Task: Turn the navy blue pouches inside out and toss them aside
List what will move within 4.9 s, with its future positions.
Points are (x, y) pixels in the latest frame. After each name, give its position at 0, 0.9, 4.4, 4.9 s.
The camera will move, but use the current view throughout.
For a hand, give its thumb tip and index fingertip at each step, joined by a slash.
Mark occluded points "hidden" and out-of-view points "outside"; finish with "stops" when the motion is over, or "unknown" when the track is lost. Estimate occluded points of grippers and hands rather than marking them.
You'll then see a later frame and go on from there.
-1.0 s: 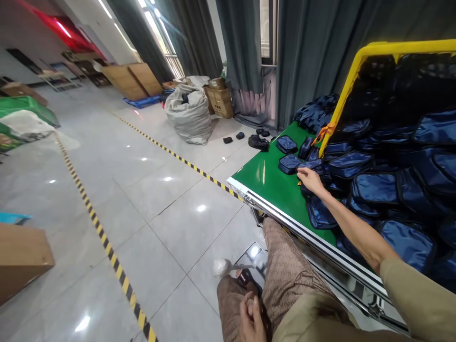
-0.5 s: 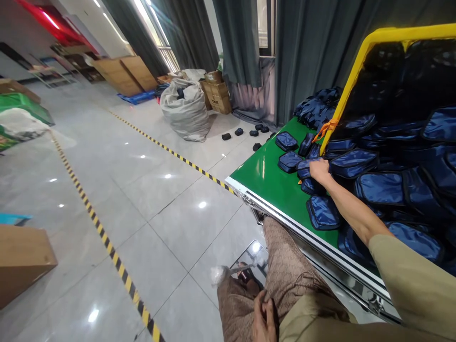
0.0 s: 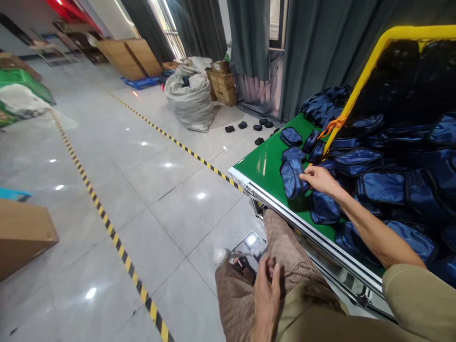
navy pouch with black exterior: (293, 178) (274, 248) hidden (230, 257)
right hand: (299, 177)/(303, 180) (286, 229)/(293, 237) unknown

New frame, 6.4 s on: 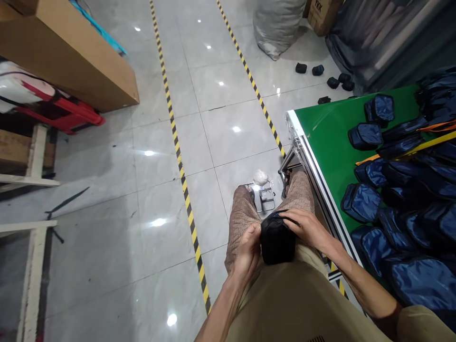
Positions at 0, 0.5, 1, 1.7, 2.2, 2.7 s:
navy pouch with black exterior: (277, 238) (279, 239) (280, 242) (277, 237) (298, 174) (356, 78)
left hand: (261, 226)/(263, 233) (258, 228)/(260, 236) (259, 224)/(257, 215) (275, 216)/(264, 216) unknown
right hand: (282, 221)/(275, 218) (290, 221)/(287, 221) (288, 216)/(292, 221) (282, 215)/(282, 215) (326, 159)/(323, 160) (354, 143)/(354, 142)

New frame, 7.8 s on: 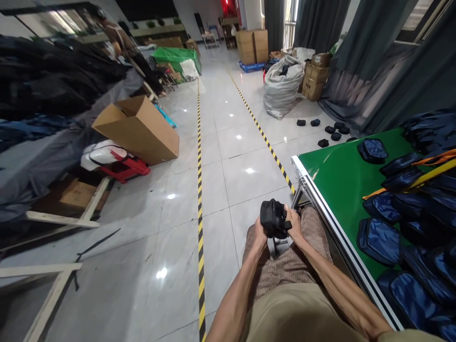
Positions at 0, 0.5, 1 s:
navy pouch with black exterior: (274, 218) (274, 232) (275, 256)

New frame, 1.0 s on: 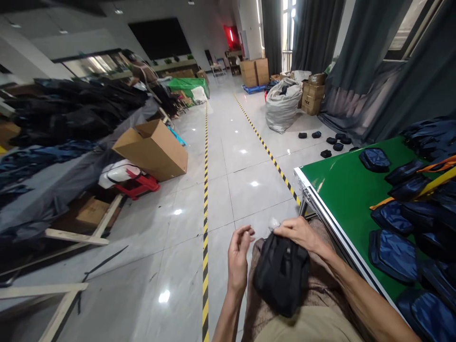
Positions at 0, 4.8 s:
navy pouch with black exterior: (282, 273) (348, 141)
right hand: (273, 228)/(290, 236) (364, 177)/(367, 171)

